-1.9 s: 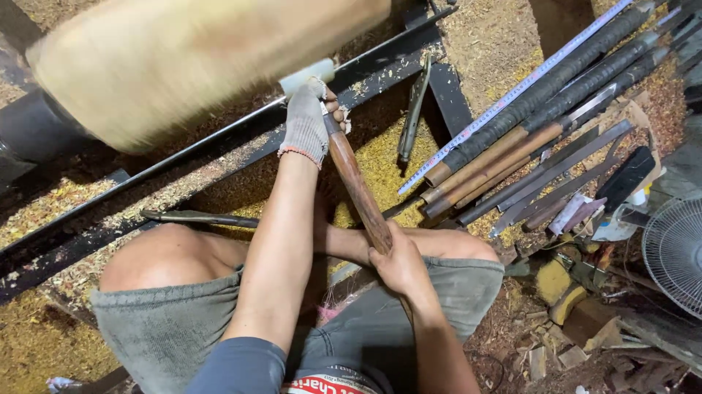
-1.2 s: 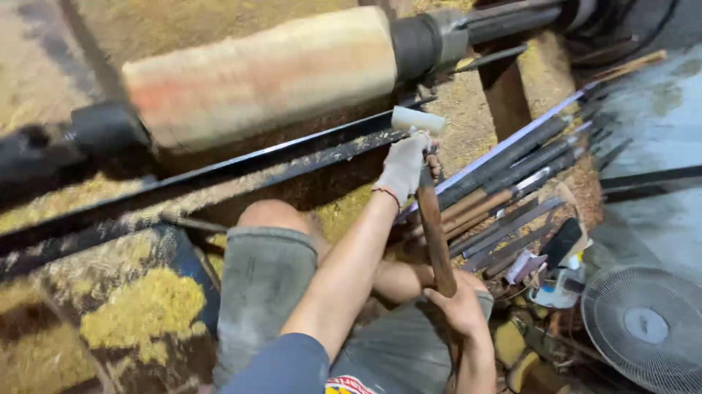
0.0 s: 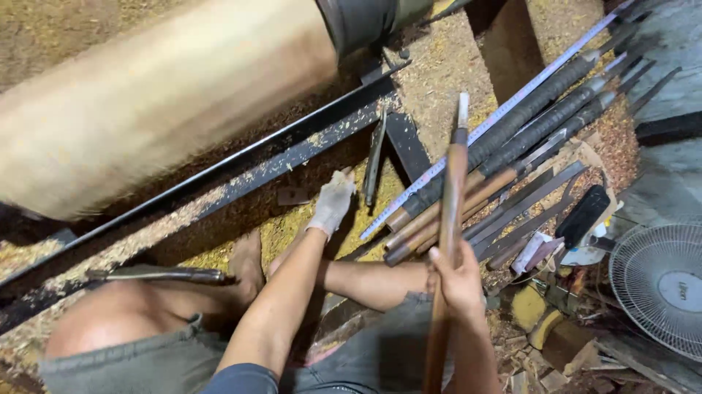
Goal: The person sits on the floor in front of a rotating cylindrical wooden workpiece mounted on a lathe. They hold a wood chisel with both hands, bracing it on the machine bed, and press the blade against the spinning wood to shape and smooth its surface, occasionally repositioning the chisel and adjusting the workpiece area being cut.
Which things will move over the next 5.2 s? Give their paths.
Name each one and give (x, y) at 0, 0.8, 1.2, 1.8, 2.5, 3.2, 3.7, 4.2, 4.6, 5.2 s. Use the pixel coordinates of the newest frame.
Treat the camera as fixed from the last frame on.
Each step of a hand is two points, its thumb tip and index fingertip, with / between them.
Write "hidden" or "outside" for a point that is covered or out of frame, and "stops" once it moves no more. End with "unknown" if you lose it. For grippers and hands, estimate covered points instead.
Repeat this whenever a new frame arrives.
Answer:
wood-handled turning chisel: (450, 224) (448, 164) (448, 164) (448, 164) (448, 164) (448, 164) (425, 189) (448, 269) (434, 334) (408, 364)
white plastic chip guard: (344, 177) (298, 181) (298, 181) (298, 181) (298, 181) (298, 181) (268, 201) (311, 214) (328, 218) (343, 243)
metal locking pliers: (375, 159) (398, 148) (379, 154) (374, 143) (372, 142) (378, 147) (396, 166) stops
long black metal tool rest bar: (203, 178) (203, 178) (203, 178) (195, 153) (225, 137) (184, 209) stops
left hand: (353, 177)/(349, 178) (367, 180)/(364, 179) (396, 159)/(389, 159) (388, 164)/(373, 151) (381, 155)/(376, 151) (383, 157)/(377, 158) (303, 195)/(291, 186) (306, 215)/(302, 221) (326, 217)/(333, 205) (341, 231)/(344, 236)
right hand: (431, 251)/(442, 239) (387, 182)/(396, 172) (419, 150)/(415, 154) (437, 50)/(421, 51) (417, 38)/(409, 54) (356, 176)/(354, 171) (401, 196)/(446, 164) (433, 307)/(445, 269) (428, 351)/(422, 321) (421, 378)/(408, 349)

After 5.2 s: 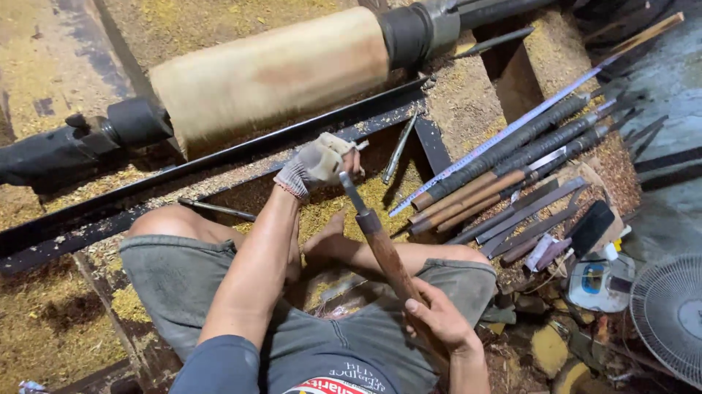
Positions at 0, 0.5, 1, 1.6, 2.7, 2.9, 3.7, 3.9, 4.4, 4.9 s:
wood-handled turning chisel: (393, 268) (387, 264) (398, 251) (371, 212) (359, 183) (359, 182) (367, 177) stops
white plastic chip guard: (342, 148) (329, 162) (351, 150) (327, 125) (316, 104) (315, 103) (323, 95) (313, 98) (308, 101) (317, 96)
left hand: (342, 156)/(345, 167) (334, 166)/(324, 165) (324, 155)/(342, 153) (315, 128)/(344, 129) (334, 115)/(337, 123) (332, 117)/(338, 122) (340, 108)/(345, 115) (334, 110)/(338, 115) (327, 116)/(331, 119) (336, 111)/(341, 116)
right hand: (407, 303)/(397, 286) (389, 292)/(387, 275) (397, 270)/(393, 263) (366, 232)/(373, 224) (356, 211)/(365, 206) (357, 212)/(366, 207) (362, 207)/(367, 201) (361, 205)/(362, 183) (359, 209)/(364, 189) (362, 206)/(369, 189)

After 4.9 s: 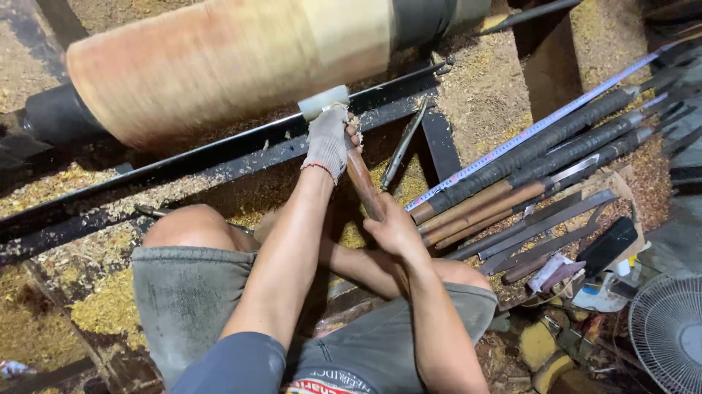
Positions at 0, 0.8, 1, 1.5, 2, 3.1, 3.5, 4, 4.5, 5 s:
white plastic chip guard: (324, 102) (316, 106) (314, 108) (312, 109) (316, 104) (331, 102) (332, 95) stops
left hand: (345, 109)/(351, 114) (338, 113)/(341, 117) (332, 114)/(337, 118) (331, 114)/(335, 118) (336, 110)/(340, 115) (349, 107)/(352, 112) (351, 104)/(356, 111) stops

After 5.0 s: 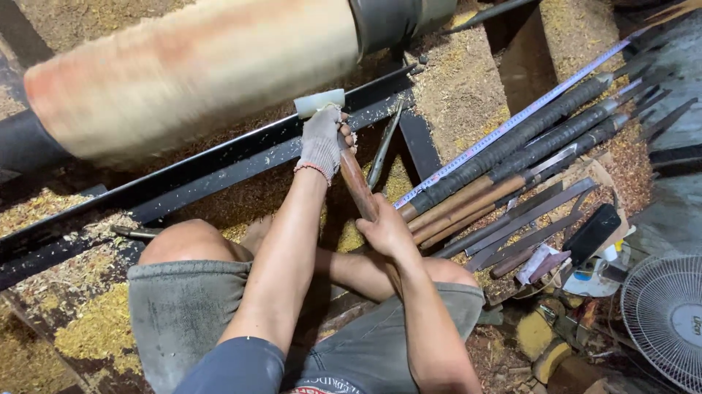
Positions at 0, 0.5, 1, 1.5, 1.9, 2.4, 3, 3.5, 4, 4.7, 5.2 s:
wood-handled turning chisel: (367, 206) (370, 207) (371, 207) (368, 208) (368, 209) (363, 212) (360, 213) (355, 215) (358, 211) (366, 207) (373, 206)
white plastic chip guard: (319, 103) (325, 107) (324, 103) (319, 107) (316, 106) (309, 110) (308, 117) (298, 119) (302, 110) (317, 105) (327, 102)
left hand: (340, 110)/(344, 115) (343, 110)/(347, 117) (344, 110)/(348, 117) (334, 110)/(341, 119) (336, 113)/(342, 120) (327, 114)/(334, 125) (324, 119)/(332, 127) (318, 124)/(323, 128) (326, 118)/(331, 123) (333, 113)/(340, 119) (347, 111)/(348, 116)
right hand: (361, 221)/(370, 206) (362, 222)/(371, 203) (364, 222)/(372, 205) (360, 223)/(368, 204) (361, 224)/(369, 196) (357, 227)/(364, 200) (355, 230)/(364, 205) (349, 231)/(358, 211) (353, 227)/(362, 205) (358, 224)/(366, 203) (365, 222)/(374, 203)

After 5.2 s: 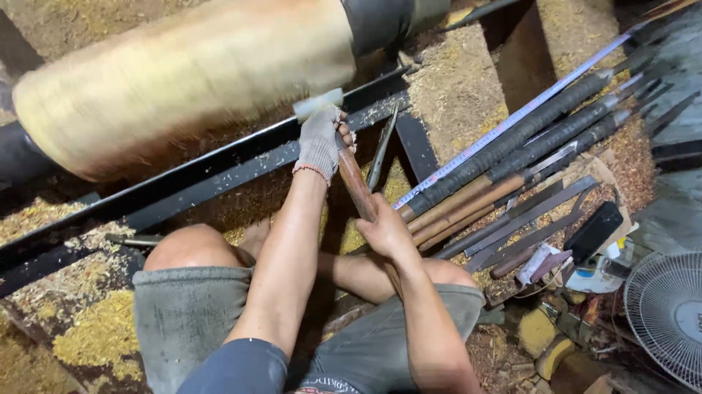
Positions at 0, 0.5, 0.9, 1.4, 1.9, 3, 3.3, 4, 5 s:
wood-handled turning chisel: (366, 207) (374, 205) (377, 202) (380, 202) (384, 204) (373, 205) (370, 209) (348, 217) (335, 217)
white plastic chip guard: (318, 104) (332, 100) (335, 95) (342, 91) (347, 92) (330, 98) (322, 104) (291, 120) (272, 124)
left hand: (338, 113)/(340, 117) (347, 106)/(352, 114) (356, 102)/(360, 109) (362, 99)/(367, 110) (367, 101)/(372, 109) (348, 105)/(355, 113) (339, 112)/(345, 118) (306, 118)/(316, 128) (290, 126)/(295, 131)
right hand: (359, 223)/(368, 204) (366, 220)/(374, 202) (369, 217)/(379, 196) (374, 215)/(383, 195) (378, 217)/(386, 201) (366, 219)/(377, 203) (361, 224)/(369, 203) (346, 230)/(355, 210) (331, 232)/(338, 207)

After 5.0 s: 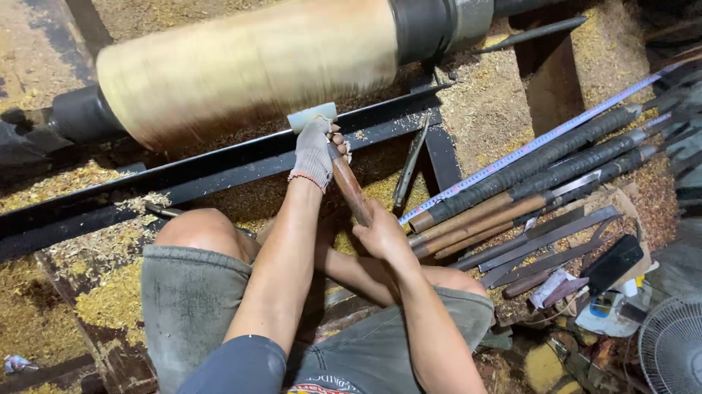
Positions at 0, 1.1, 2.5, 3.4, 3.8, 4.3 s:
wood-handled turning chisel: (362, 213) (372, 208) (382, 207) (391, 204) (398, 209) (537, 286)
white plastic chip guard: (313, 117) (327, 106) (344, 99) (360, 96) (378, 93) (383, 185)
left hand: (330, 121)/(334, 127) (340, 110)/(347, 120) (365, 103)/(368, 113) (374, 107)/(377, 114) (393, 110)/(393, 117) (392, 188)/(390, 183)
right hand: (357, 228)/(366, 204) (366, 221)/(376, 200) (376, 217)/(389, 196) (379, 217)/(391, 197) (386, 215)/(403, 201) (603, 209)/(610, 208)

